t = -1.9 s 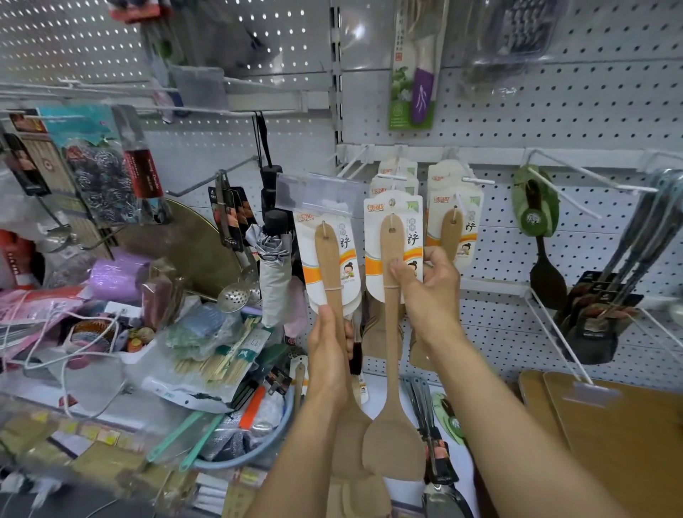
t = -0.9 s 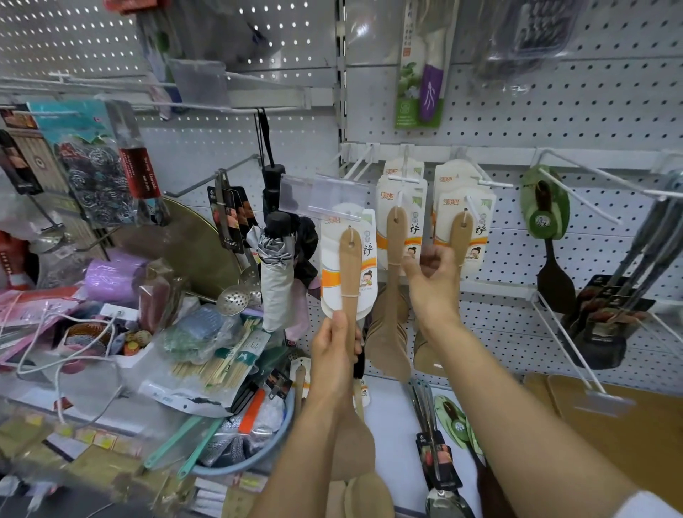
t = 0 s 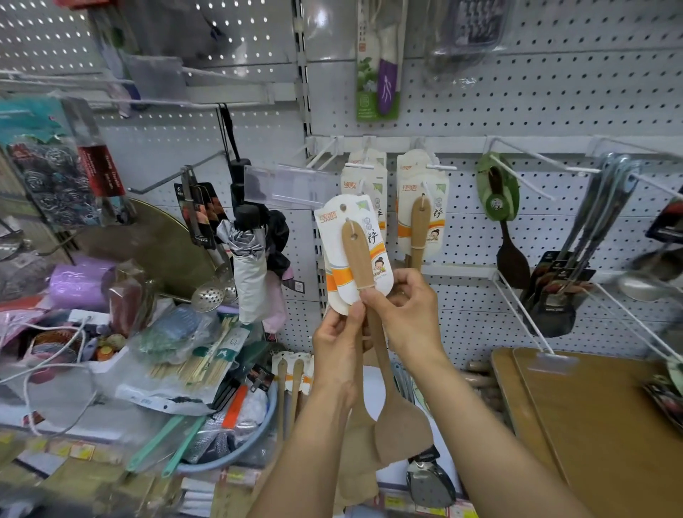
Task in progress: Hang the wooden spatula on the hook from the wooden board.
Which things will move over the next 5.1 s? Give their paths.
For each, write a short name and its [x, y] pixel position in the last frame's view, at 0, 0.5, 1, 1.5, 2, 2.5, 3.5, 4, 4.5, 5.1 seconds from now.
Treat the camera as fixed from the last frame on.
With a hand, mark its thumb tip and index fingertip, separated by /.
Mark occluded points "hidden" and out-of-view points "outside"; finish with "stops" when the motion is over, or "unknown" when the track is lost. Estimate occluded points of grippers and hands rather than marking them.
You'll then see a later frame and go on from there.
wooden spatula with card label: [375, 320] [394, 331] [430, 333] [431, 329] [433, 322] [431, 317] [424, 279] [417, 268] stops
wooden spatula with card label: [352, 352] [363, 352] [356, 338] [358, 328] [359, 319] [362, 312] [359, 271] [359, 263] stops
left hand: [364, 303]/[365, 295] [369, 304]/[380, 308] [356, 289]/[367, 304] [358, 278]/[370, 295] [358, 276]/[370, 288] [361, 274]/[373, 285] [358, 256]/[367, 255] [359, 251]/[365, 252] [314, 310]/[314, 307] [271, 414]/[275, 415]
right hand: [363, 289]/[381, 281] [403, 287]/[406, 292] [449, 277]/[446, 282] [452, 275]/[450, 279] [453, 274]/[451, 278] [451, 276]/[447, 280] [442, 251]/[441, 253] [441, 255]/[444, 253] [387, 292]/[375, 300] [320, 433]/[315, 446]

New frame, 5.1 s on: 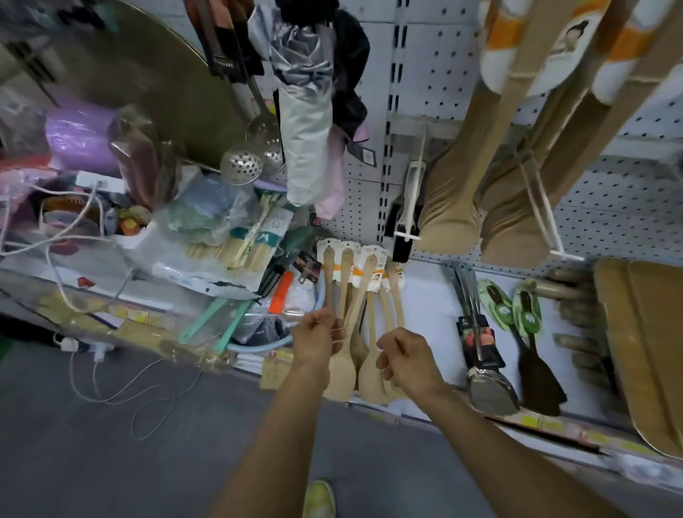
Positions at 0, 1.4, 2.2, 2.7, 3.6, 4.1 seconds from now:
wooden spatula with card label: hidden [360, 320] [354, 338] [346, 365] [578, 336] outside
wooden spatula with card label: [355, 315] [349, 319] [345, 340] [347, 339] [494, 285] [517, 259]
wooden spatula with card label: hidden [341, 318] [349, 353] [344, 370] [493, 313] [525, 284]
left hand: [330, 316]/[335, 317] [353, 337]/[356, 338] [350, 348]/[360, 335] [309, 295]/[328, 287] [546, 237]/[553, 195] [551, 201]/[572, 235]
right hand: [389, 342]/[383, 356] [356, 332]/[361, 327] [358, 368]/[358, 349] [375, 403]/[367, 380] [630, 212]/[613, 208] outside

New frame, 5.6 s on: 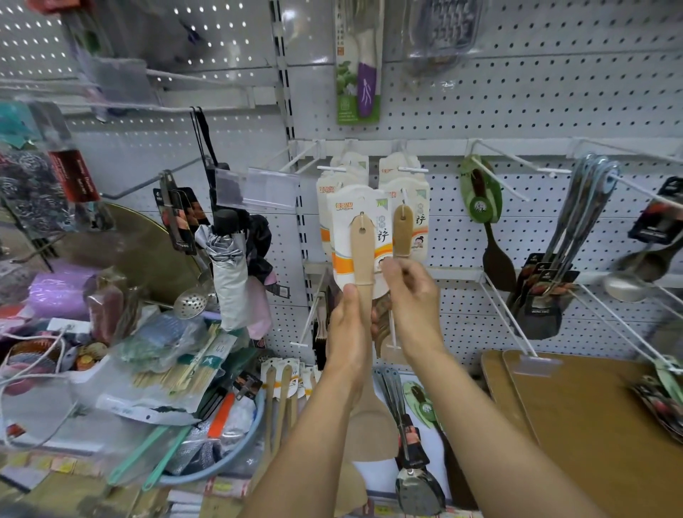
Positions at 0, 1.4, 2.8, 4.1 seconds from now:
wooden spatula with card label: [365, 315] [404, 337] [403, 282] [401, 284]
wooden spatula with card label: [360, 326] [344, 327] [349, 282] [379, 290]
left hand: [350, 283]/[381, 296] [335, 279]/[355, 303] [342, 262]/[358, 269] [263, 438]/[271, 440]
right hand: [385, 262]/[384, 266] [413, 265]/[411, 263] [411, 255]/[411, 252] [322, 435]/[318, 442]

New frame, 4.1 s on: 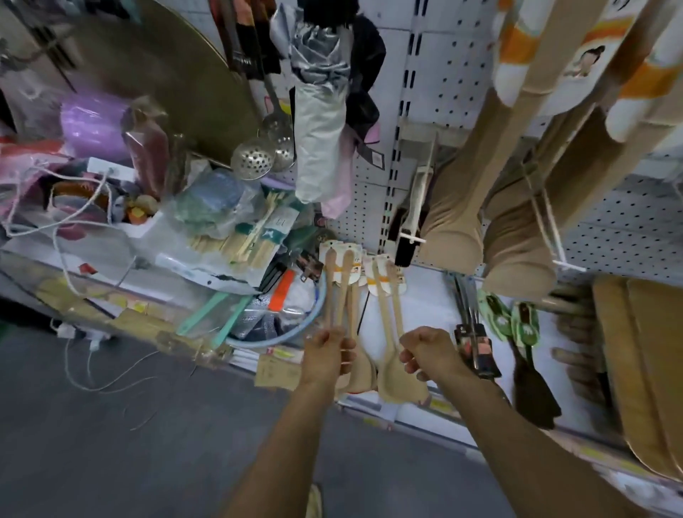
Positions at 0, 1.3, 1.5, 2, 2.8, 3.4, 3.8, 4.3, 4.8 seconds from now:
wooden spatula with card label: [398, 326] [396, 327] [397, 327] [386, 341] [343, 356] [489, 339] [584, 298] outside outside
wooden spatula with card label: [385, 326] [389, 327] [390, 326] [376, 341] [335, 364] [452, 326] [532, 291] [547, 280] [542, 261]
wooden spatula with card label: [340, 315] [341, 315] [347, 317] [360, 334] [304, 347] [413, 303] [481, 283] [504, 268] [499, 250]
left hand: [339, 332]/[349, 336] [342, 324]/[334, 328] [352, 332]/[352, 334] [372, 352]/[379, 351] [310, 316]/[323, 309] [452, 281]/[456, 247] [539, 257]/[543, 262] [546, 234]/[568, 253] [546, 208]/[558, 212]
right hand: [407, 341]/[402, 347] [390, 335]/[394, 337] [389, 337]/[393, 340] [374, 358]/[380, 355] [336, 399]/[346, 387] [486, 241]/[491, 264] [599, 237]/[590, 256] outside outside

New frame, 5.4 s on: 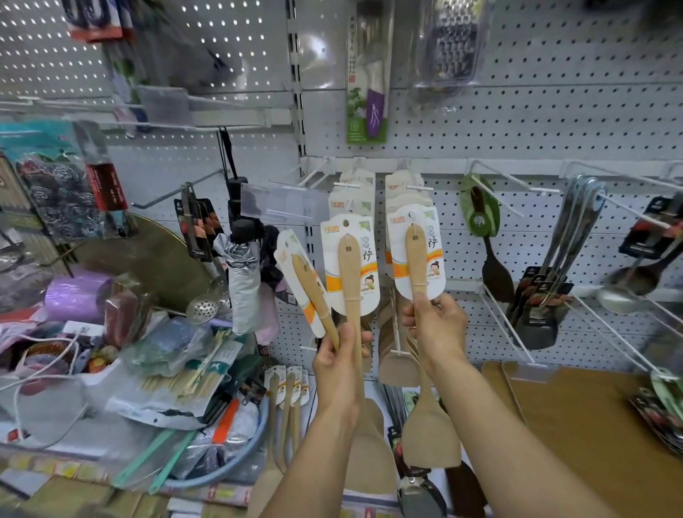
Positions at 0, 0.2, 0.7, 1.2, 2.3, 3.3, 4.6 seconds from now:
wooden spatula with card label: [423, 326] [419, 315] [402, 282] stops
wooden spatula with card label: [355, 344] [355, 333] [355, 327] [349, 319] [351, 208] hidden hidden
wooden spatula with card label: [336, 344] [337, 335] [337, 329] [322, 333] [339, 333] [348, 312] [382, 319]
left hand: [349, 323]/[361, 327] [349, 315]/[359, 316] [350, 307]/[354, 308] [328, 292]/[335, 302] [331, 310]/[345, 334] [340, 292]/[356, 308] [251, 473]/[256, 473]
right hand: [421, 295]/[416, 298] [417, 294]/[413, 300] [399, 272]/[392, 267] [359, 267]/[357, 272] [363, 250]/[362, 270] [372, 256]/[371, 243] [300, 449]/[295, 456]

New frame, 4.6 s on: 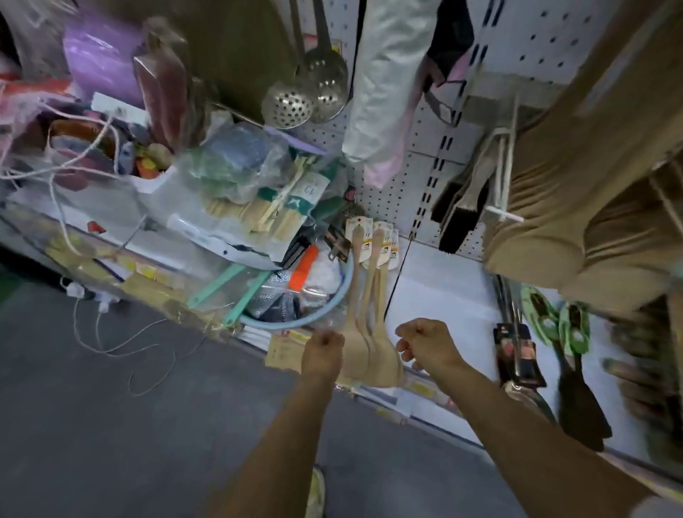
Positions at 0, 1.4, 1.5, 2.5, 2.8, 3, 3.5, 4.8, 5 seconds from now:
wooden spatula with card label: [381, 304] [394, 321] [401, 327] outside hidden hidden outside hidden hidden
bunch of labeled wooden spatulas: [360, 299] [383, 320] [390, 326] outside outside outside [614, 314] outside outside
left hand: [338, 339]/[343, 341] [380, 347]/[387, 339] [378, 358]/[393, 353] unknown
right hand: [404, 333]/[397, 339] [378, 324]/[383, 329] [386, 333]/[389, 337] unknown

